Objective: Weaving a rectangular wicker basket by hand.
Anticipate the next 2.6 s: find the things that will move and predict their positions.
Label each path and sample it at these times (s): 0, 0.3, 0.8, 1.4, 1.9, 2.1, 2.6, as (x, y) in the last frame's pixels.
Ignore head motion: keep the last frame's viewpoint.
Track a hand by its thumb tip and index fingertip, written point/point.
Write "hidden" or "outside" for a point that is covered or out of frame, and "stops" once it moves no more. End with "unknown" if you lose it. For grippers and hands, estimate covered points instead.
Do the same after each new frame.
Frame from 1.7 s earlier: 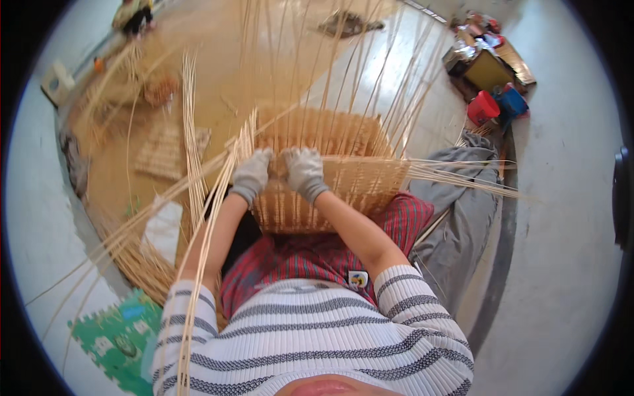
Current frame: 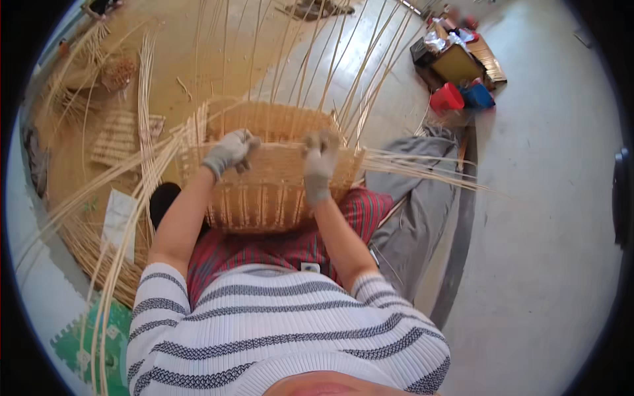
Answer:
left hand: (257, 143)/(251, 147) (259, 136)/(252, 147) (259, 138)/(249, 148) (277, 111)/(268, 108) (303, 134)/(288, 132) (308, 125)/(289, 111) (324, 161)/(344, 140)
right hand: (309, 131)/(319, 123) (286, 107)/(303, 77) (295, 111)/(315, 85) (347, 152)/(355, 148) (361, 149)/(373, 137) (332, 160)/(333, 147) (379, 141)/(386, 124)

